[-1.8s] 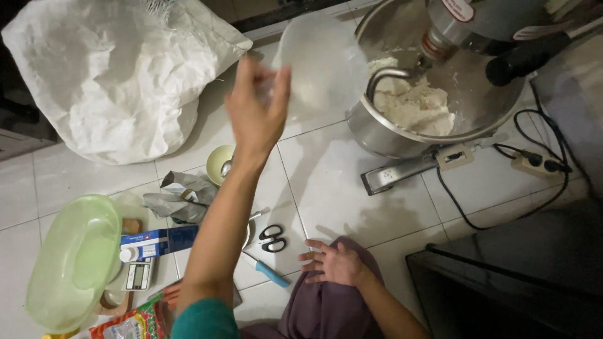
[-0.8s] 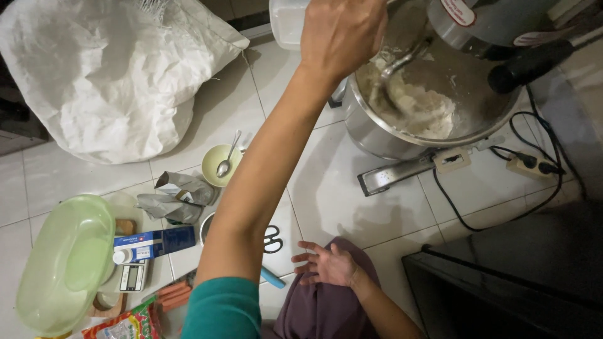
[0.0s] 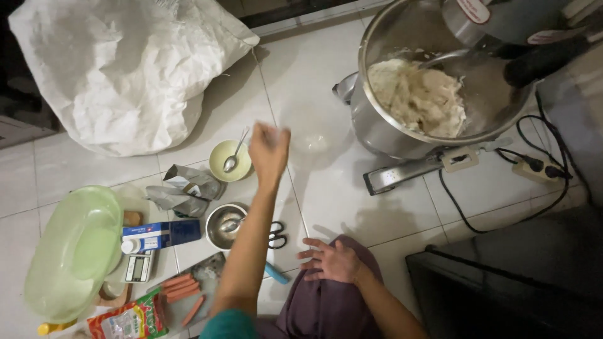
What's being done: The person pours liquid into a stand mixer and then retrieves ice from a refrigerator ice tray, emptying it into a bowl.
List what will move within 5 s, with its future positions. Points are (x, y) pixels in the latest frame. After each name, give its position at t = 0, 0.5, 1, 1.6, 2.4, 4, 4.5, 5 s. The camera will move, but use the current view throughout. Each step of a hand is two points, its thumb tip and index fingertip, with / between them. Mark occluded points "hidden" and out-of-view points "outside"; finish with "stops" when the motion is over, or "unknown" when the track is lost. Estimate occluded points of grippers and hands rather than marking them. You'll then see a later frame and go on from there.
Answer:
clear plastic measuring jug: (306, 134) (290, 168) (297, 163) (297, 163) (297, 163) (297, 163) (297, 163) hidden
left hand: (285, 132)/(275, 136) (273, 190)/(266, 192) (261, 293)/(255, 273) (234, 244)/(225, 230) (251, 196)/(252, 175) unknown
right hand: (340, 242)/(305, 241) (345, 239)/(310, 234) (386, 234)/(376, 232) (309, 227)/(305, 214) (282, 148)/(281, 135) unknown

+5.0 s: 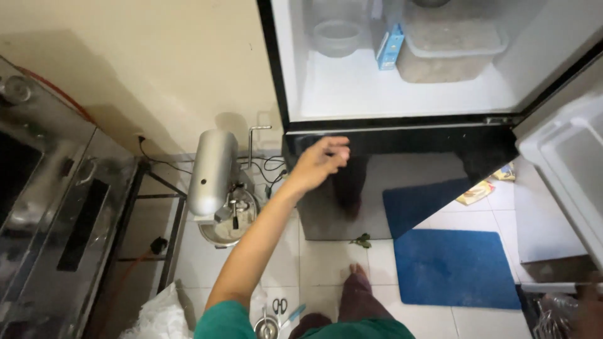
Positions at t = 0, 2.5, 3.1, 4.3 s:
small green and white packet: hidden outside (522, 92) (492, 130)
white ice cube tray: hidden outside outside (409, 180)
left hand: (344, 156)/(344, 140) (459, 97)/(456, 82) outside (362, 231)/(366, 229)
right hand: outside/(581, 313) outside (536, 104)/(538, 110) (451, 169)/(425, 147)

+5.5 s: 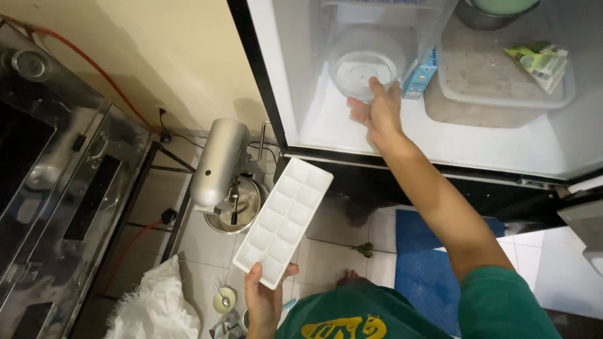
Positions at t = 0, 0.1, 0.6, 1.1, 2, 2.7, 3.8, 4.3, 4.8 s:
black freezer door: (584, 224) (584, 224) (584, 224) (584, 224) (584, 224) (584, 224) (584, 224) outside outside
white ice cube tray: (284, 222) (282, 226) (304, 230) (334, 198) (368, 172) (367, 176) (327, 205) (310, 211) (282, 199)
clear round plastic bowl: (366, 66) (360, 63) (344, 84) (360, 100) (350, 120) (343, 128) (293, 161) (272, 172) (236, 170)
left hand: (255, 266)/(269, 241) (249, 266)/(262, 241) (258, 254)/(280, 237) (288, 199)/(281, 170) (306, 127)/(333, 144) (318, 143)/(333, 152) (260, 192)/(288, 189) (237, 206)/(261, 196) (208, 205)/(235, 192)
right hand: (374, 84)/(394, 85) (368, 83)/(392, 77) (370, 104)/(381, 80) (397, 117)/(404, 90) (399, 133)/(391, 99) (387, 136)/(377, 110) outside unknown

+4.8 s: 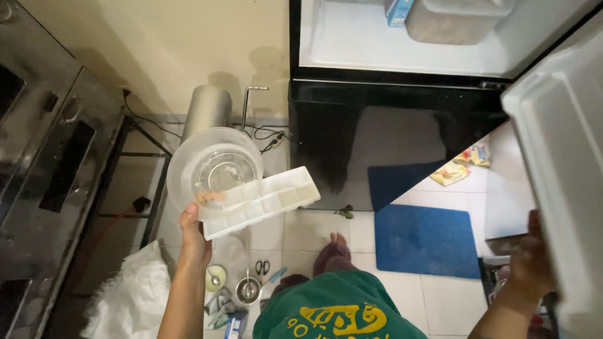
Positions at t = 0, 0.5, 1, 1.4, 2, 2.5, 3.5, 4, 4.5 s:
black freezer door: (562, 169) (491, 205) (377, 135) (377, 135) (377, 135) (377, 135) (377, 135) hidden hidden
white ice cube tray: (259, 203) (261, 222) (241, 248) (233, 258) (241, 251) (212, 245) (161, 295) (195, 295) (187, 301)
clear round plastic bowl: (216, 172) (218, 193) (193, 228) (181, 242) (177, 236) (126, 226) (192, 227) (230, 240) (231, 230)
left hand: (185, 205)/(213, 195) (196, 223)/(220, 217) (177, 257)/(202, 247) (162, 270)/(192, 256) (176, 271)/(188, 257) (174, 276)/(170, 253) (148, 323)/(146, 322) (186, 320)/(177, 325) (181, 327)/(173, 334)
right hand: (558, 258)/(550, 211) (474, 211)/(467, 202) (369, 214)/(355, 195) (337, 203)/(328, 185) (207, 207)/(197, 203) (177, 209)/(171, 205) (245, 223)/(239, 211) (264, 225)/(264, 217) (261, 223)/(263, 215)

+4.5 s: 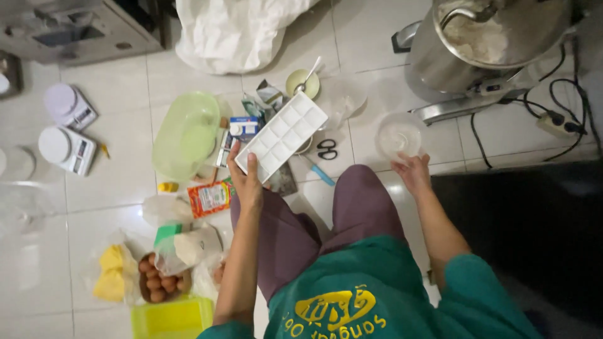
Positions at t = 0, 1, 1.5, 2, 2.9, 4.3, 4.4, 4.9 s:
white ice cube tray: (282, 137) (289, 141) (302, 137) (327, 147) (313, 170) (307, 107) (307, 102) (313, 89)
clear round plastic bowl: (400, 137) (374, 147) (369, 147) stops
left hand: (249, 156)/(232, 145) (249, 148)/(253, 146) (260, 137)/(266, 139) (286, 125)/(292, 131) (276, 151)/(280, 156) (288, 94)/(284, 94) (300, 91)/(295, 89) (297, 80)/(293, 79)
right hand: (408, 159)/(419, 155) (379, 165)/(390, 160) (394, 165)/(406, 166) (364, 125)/(362, 126) (346, 151)/(345, 150) (362, 114)/(363, 111) (364, 125)/(367, 123) (354, 110)/(358, 106)

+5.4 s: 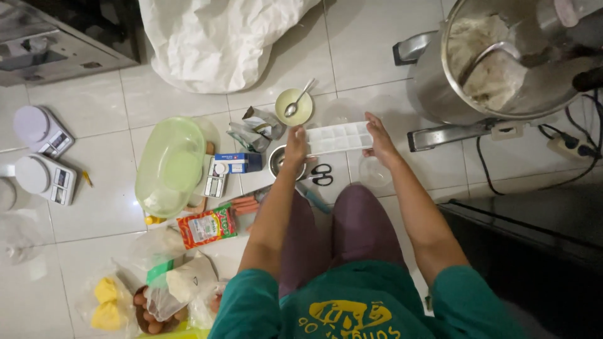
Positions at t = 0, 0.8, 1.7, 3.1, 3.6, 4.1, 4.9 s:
white ice cube tray: (337, 137) (333, 135) (328, 125) (332, 123) (342, 136) (359, 135) (355, 140)
left hand: (303, 125)/(302, 129) (312, 106)/(306, 111) (314, 89)/(314, 86) (301, 102)/(300, 104) (324, 136)/(308, 129) (332, 137)/(332, 155) (318, 120)/(318, 122)
right hand: (370, 123)/(365, 117) (356, 136)/(350, 146) (343, 144)/(340, 147) (371, 117)/(365, 109) (375, 115)/(369, 118) (363, 138)/(360, 136) (390, 139)/(390, 127)

